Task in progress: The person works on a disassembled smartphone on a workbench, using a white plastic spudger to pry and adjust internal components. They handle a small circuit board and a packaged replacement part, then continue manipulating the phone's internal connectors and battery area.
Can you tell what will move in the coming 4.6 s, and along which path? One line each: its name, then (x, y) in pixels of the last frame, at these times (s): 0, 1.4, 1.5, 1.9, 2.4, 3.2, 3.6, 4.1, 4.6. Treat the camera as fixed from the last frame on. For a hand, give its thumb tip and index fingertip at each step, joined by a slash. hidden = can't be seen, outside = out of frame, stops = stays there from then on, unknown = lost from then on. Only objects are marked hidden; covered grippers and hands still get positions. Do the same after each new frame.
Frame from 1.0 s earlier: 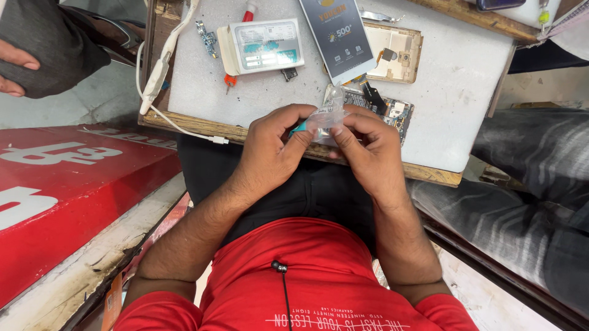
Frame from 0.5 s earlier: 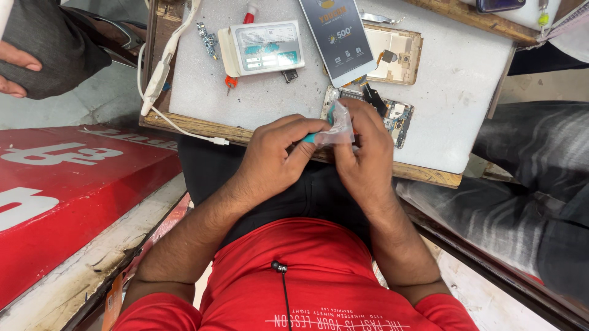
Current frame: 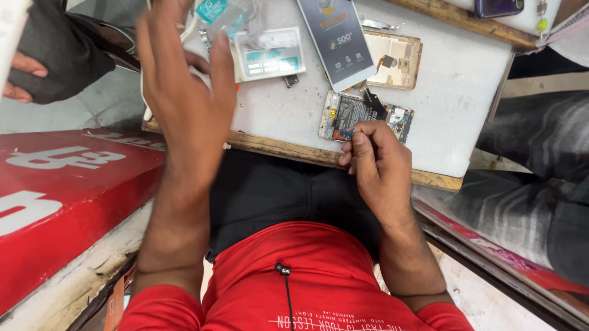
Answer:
clear plastic packet with teal label: (221, 13) (244, 20) stops
small blue replacement circuit board: (350, 135) (330, 118) (331, 118) (331, 120) (329, 118) (333, 109) (332, 109) (334, 107) (333, 111)
left hand: (226, 52)/(206, 16) (330, 117)/(333, 96) (330, 119)/(332, 97) (327, 121)/(330, 100) (328, 123)/(329, 100) (331, 113)/(322, 104) (330, 117)/(320, 107) (328, 113)/(323, 107) (318, 133)/(334, 112)
right hand: (357, 133)/(351, 133) (340, 147)/(338, 139) (341, 146)/(339, 139) (341, 143)/(340, 127) (333, 144)/(336, 120) (336, 153)/(339, 126) (337, 155)/(338, 129) (416, 151)/(413, 140) (388, 156)/(388, 143)

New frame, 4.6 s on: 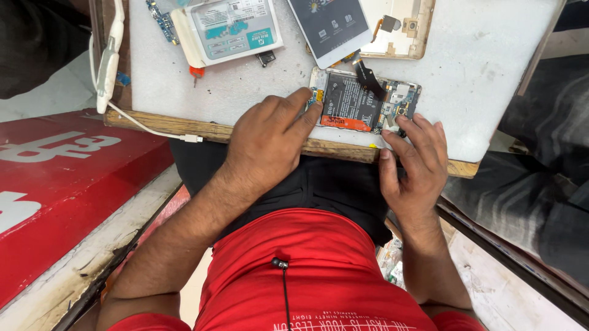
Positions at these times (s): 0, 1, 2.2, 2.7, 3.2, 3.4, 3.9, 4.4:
white USB charging cable: (149, 131) (149, 131) (151, 124) (253, 103) (255, 92) (250, 90) (183, 102) (181, 102)
left hand: (300, 126)/(316, 102) (302, 123)/(316, 103) (170, 137)/(172, 126) (244, 112)/(246, 92) (256, 103)/(255, 79) (246, 98)/(252, 77) (283, 101)/(291, 86) (283, 104)/(294, 87)
right hand: (386, 147)/(385, 133) (379, 144)/(380, 125) (370, 151)/(369, 127) (299, 158)/(311, 112) (285, 160)/(299, 113) (284, 156)/(311, 104) stops

